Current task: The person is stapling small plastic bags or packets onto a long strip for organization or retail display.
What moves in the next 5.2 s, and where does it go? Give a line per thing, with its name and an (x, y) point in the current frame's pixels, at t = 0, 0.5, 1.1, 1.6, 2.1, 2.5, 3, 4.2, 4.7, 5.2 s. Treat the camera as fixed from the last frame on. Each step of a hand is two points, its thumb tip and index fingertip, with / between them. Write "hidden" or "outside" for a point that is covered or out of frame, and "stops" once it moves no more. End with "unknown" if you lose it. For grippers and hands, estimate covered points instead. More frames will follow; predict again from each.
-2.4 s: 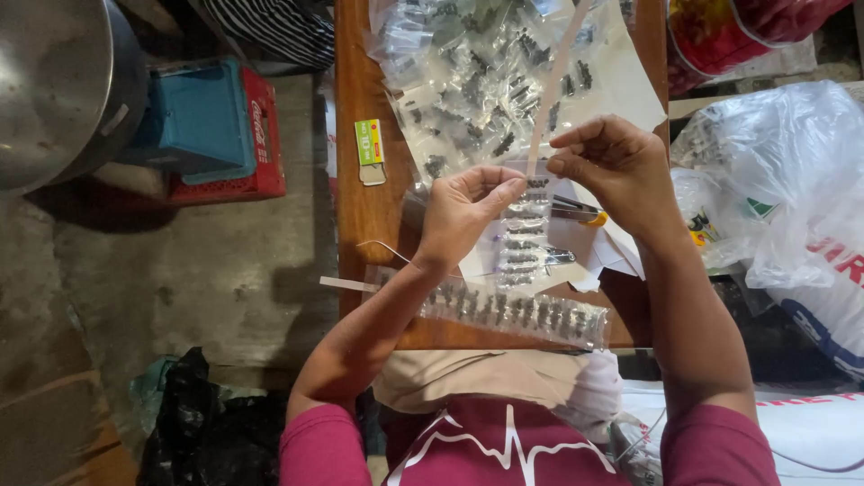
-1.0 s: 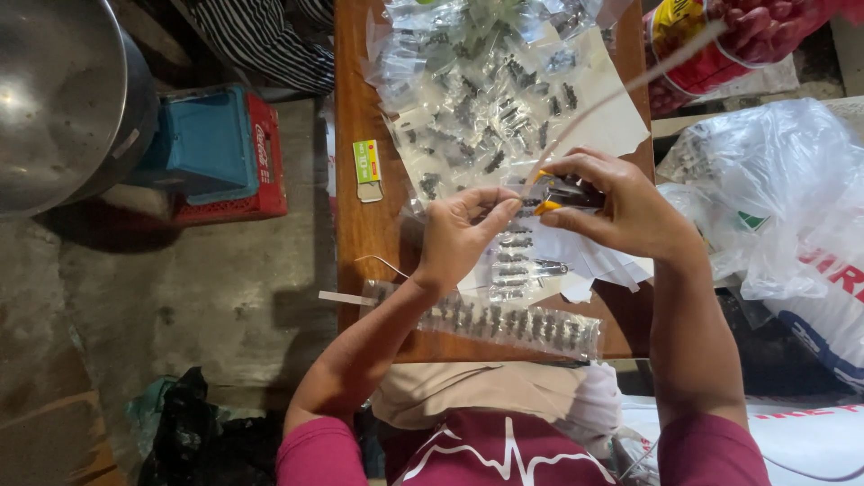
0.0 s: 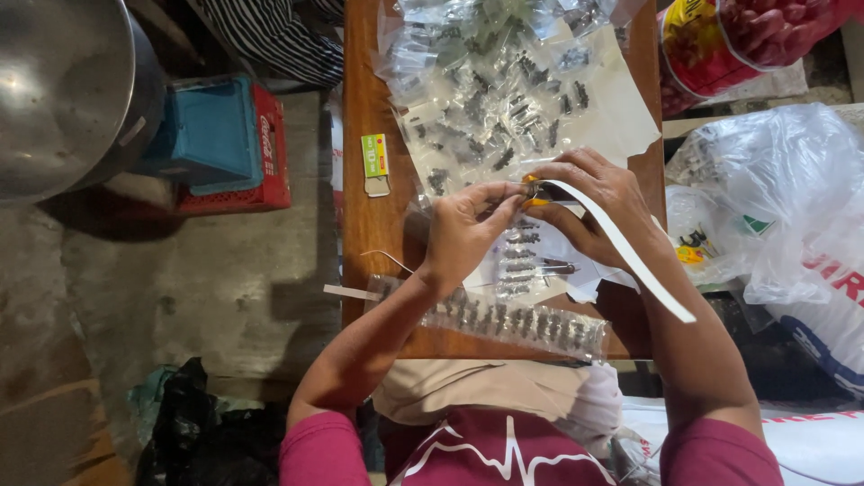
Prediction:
long paper strip with stapled packets: (520, 229) (516, 230) (489, 196) (511, 205) (534, 229) (540, 238) (526, 219) (535, 224) (530, 221) (528, 220)
yellow-orange metal stapler: (556, 196) (561, 197) (584, 235) (584, 235) (584, 235) (584, 235) (584, 235) (584, 235) (584, 235) (569, 228)
small clear packet of peppercorns: hidden hidden hidden (550, 151) (558, 175) (549, 184) (601, 177) (536, 186) stops
left hand: (521, 199)/(524, 188) (522, 200)/(523, 191) (474, 166)/(473, 164) (499, 182)/(500, 178) (527, 206)/(527, 200) (534, 218)/(536, 209) (520, 193)/(518, 188) stops
right hand: (531, 206)/(527, 174) (536, 219)/(536, 180) (582, 142)/(578, 133) (562, 142)/(569, 133) (559, 176)/(550, 152) (538, 185)/(538, 177) (609, 164)/(608, 167) (536, 183)/(550, 169) (538, 189)/(549, 162) (568, 239)/(561, 204)

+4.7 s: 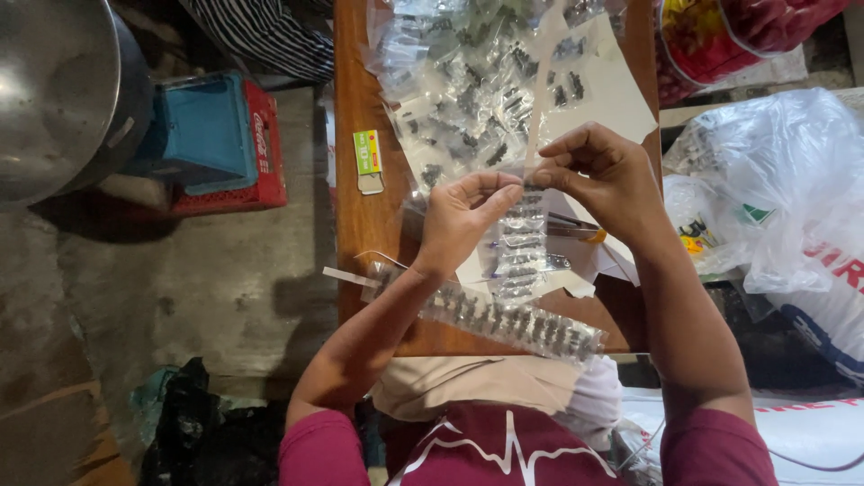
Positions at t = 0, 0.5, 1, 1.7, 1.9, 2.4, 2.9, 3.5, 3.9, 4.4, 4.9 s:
long paper strip with stapled packets: (522, 216) (520, 215) (519, 218) (518, 221) (519, 227) (519, 229) (516, 231) (516, 233) (517, 220) (515, 220) (504, 208)
yellow-orange metal stapler: (575, 228) (561, 223) (584, 183) (593, 177) (574, 191) (566, 194) (554, 194) (558, 200) (676, 127) (607, 195) (614, 138)
left hand: (517, 192)/(516, 179) (515, 191)/(513, 181) (514, 192)/(511, 185) (518, 201)/(521, 185) (526, 201)/(526, 189) (524, 202)/(525, 190) (518, 202)/(522, 188) (521, 204)/(522, 189) (511, 199)/(515, 184) (511, 192)/(511, 182) (494, 184)/(495, 171)
right hand: (530, 184)/(541, 155) (563, 234)/(554, 198) (582, 185)/(562, 147) (567, 205)/(565, 151) (539, 218)/(542, 165) (540, 215)/(533, 179) (533, 208)/(524, 179) (537, 210)/(530, 180) (631, 136)/(640, 114) (560, 196)/(570, 162) (580, 153)/(612, 124)

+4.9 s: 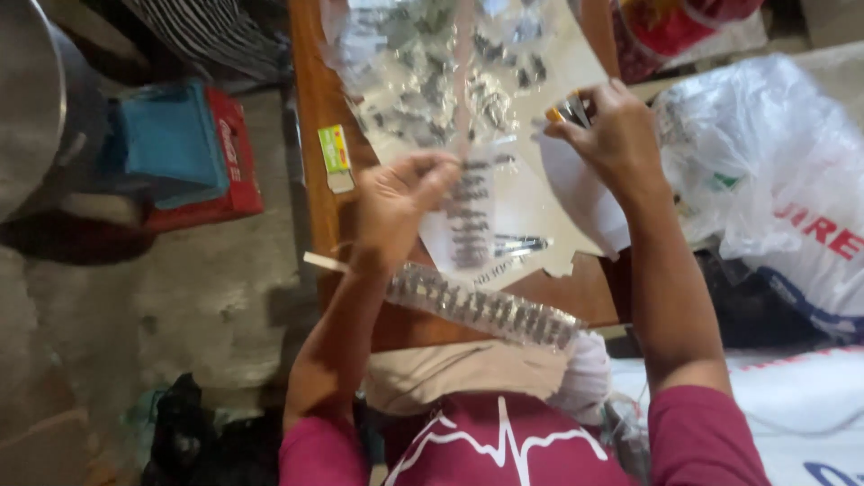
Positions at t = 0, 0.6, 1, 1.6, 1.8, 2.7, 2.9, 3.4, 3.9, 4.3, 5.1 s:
long paper strip with stapled packets: (471, 192) (478, 203) (495, 196) (492, 194) (496, 204) (498, 211) (498, 211) (494, 210) (491, 198) (483, 192) (483, 187)
purple metal stapler: (513, 246) (537, 184) (554, 141) (555, 139) (551, 157) (532, 171) (533, 170) (521, 167) (543, 188) (548, 205) (548, 205)
left hand: (458, 168)/(459, 155) (470, 182)/(471, 167) (490, 168)/(488, 160) (492, 167)/(492, 156) (496, 174)/(495, 161) (496, 181)/(499, 164) (497, 182)/(499, 166) (491, 178)/(490, 163) (484, 169)/(483, 162) (476, 165)/(476, 159) (469, 161)/(468, 154)
right hand: (547, 132)/(576, 101) (509, 230)/(496, 201) (560, 165)/(551, 119) (526, 176)/(533, 113) (525, 189)/(525, 130) (517, 194)/(504, 152) (511, 191)/(503, 159) (500, 187)/(501, 154) (536, 214)/(539, 169) (547, 89)/(556, 70) (541, 72)/(543, 69)

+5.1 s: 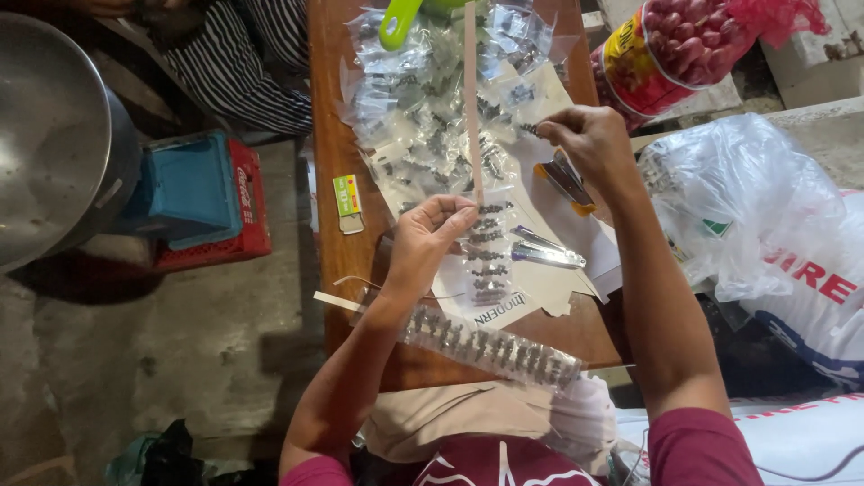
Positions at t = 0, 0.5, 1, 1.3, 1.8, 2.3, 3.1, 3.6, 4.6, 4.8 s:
long paper strip with stapled packets: (486, 232) (496, 248) (495, 244) (495, 242) (491, 246) (489, 243) (494, 247) (494, 254) stops
purple metal stapler: (547, 250) (547, 250) (547, 250) (547, 250) (547, 250) (547, 250) (542, 192) (518, 215) stops
small clear packet of peppercorns: (531, 128) (542, 216) (491, 204) (490, 207) (491, 211) (493, 212) hidden hidden hidden hidden
left hand: (473, 209)/(472, 203) (485, 225)/(487, 218) (488, 223)/(487, 215) (460, 215)/(482, 208) (484, 219)/(485, 211) (479, 218)/(481, 210) (487, 223)/(489, 214) stops
right hand: (536, 133)/(537, 130) (546, 204)/(545, 202) (499, 202)/(505, 195) (500, 202)/(504, 195) (498, 208)/(502, 200) (537, 240)/(543, 217) (532, 219)/(519, 182) (497, 243)/(493, 205) (498, 241)/(503, 220) (497, 236)/(497, 209)

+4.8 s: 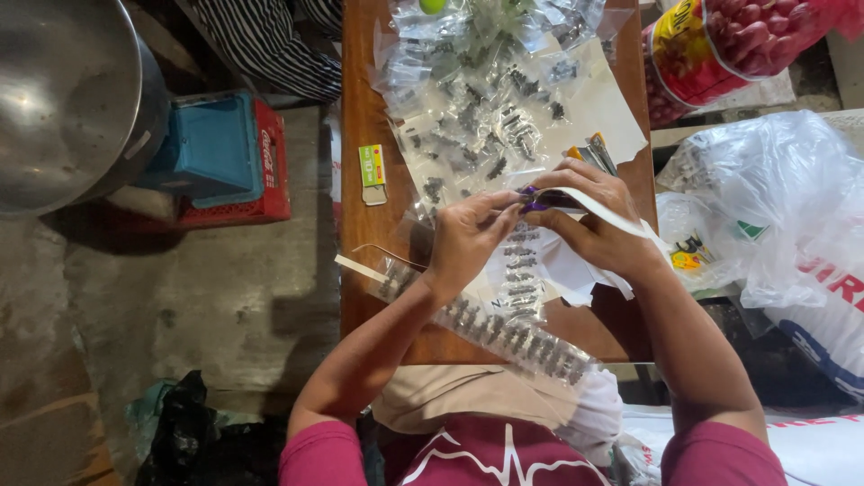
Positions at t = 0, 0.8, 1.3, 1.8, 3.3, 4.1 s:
long paper strip with stapled packets: (520, 240) (518, 222) (517, 221) (539, 240) (529, 239) (528, 240)
purple metal stapler: (551, 200) (573, 234) stops
small clear packet of peppercorns: hidden hidden hidden hidden (580, 175) (528, 196)
left hand: (515, 211)/(520, 197) (509, 195)/(508, 190) (507, 194)/(509, 187) (529, 215)/(532, 206) (515, 209)/(513, 202) (521, 215)/(523, 206)
right hand: (524, 219)/(528, 190) (623, 77)/(622, 66) (575, 86)/(574, 71) (559, 175)/(543, 158) (589, 156)/(589, 156) (534, 191)/(541, 179)

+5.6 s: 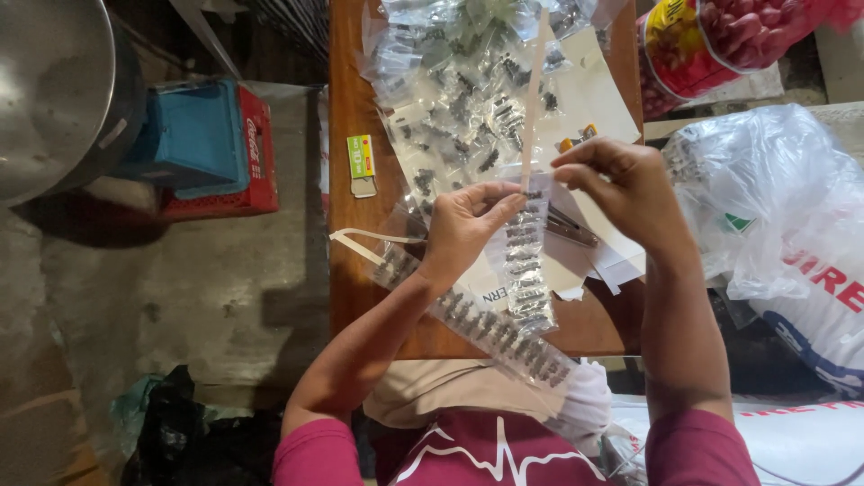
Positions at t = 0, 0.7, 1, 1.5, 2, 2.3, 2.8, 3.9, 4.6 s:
purple metal stapler: (570, 227) (570, 227) (563, 213) (582, 189) (560, 199) (554, 198) (553, 200) (571, 226) (571, 226)
right hand: (553, 174)/(556, 168) (572, 204)/(566, 189) (559, 231)/(558, 196) (561, 224)/(557, 172) (533, 224)/(536, 194) (535, 217)/(529, 192) (532, 216)/(532, 192) (569, 195)/(569, 161) outside

